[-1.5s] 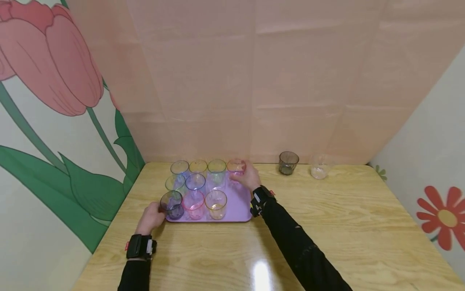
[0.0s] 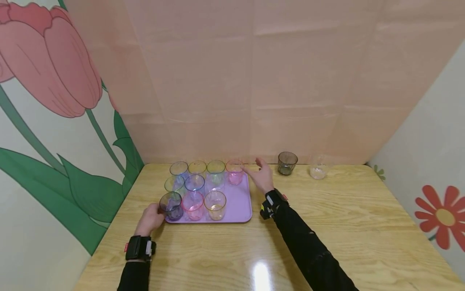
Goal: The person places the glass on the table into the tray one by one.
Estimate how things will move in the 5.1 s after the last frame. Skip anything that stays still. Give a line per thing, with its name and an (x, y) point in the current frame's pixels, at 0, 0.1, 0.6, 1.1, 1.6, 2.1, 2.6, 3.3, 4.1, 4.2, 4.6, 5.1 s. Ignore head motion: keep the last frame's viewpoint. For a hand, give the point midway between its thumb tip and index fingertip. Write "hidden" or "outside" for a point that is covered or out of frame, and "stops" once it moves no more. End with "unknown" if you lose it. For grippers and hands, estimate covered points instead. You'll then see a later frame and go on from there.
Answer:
dark gray glass: (287, 163) (287, 163) (287, 163) (287, 162) (287, 162) (284, 163) (278, 175) (274, 179) (265, 184) (263, 184) (253, 185) (245, 186)
right hand: (262, 162) (266, 161) (286, 159) (301, 157) (301, 158) (296, 159) (291, 167) (286, 171) (275, 176) (273, 177) (262, 178) (254, 182)

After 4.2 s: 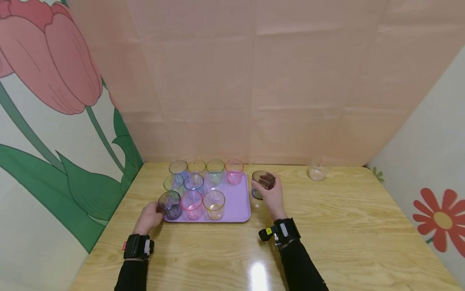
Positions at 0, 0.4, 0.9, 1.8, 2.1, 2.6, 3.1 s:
dark gray glass: (262, 184) (252, 185) (244, 186) (237, 188) stops
right hand: (272, 177) (262, 178) (253, 182) (246, 184) stops

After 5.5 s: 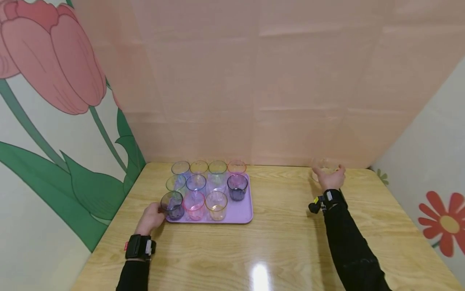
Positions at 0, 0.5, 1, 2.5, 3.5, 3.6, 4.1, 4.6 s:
clear glass: (322, 169) hidden hidden (290, 185) (273, 188) (270, 189) (261, 195) (253, 200)

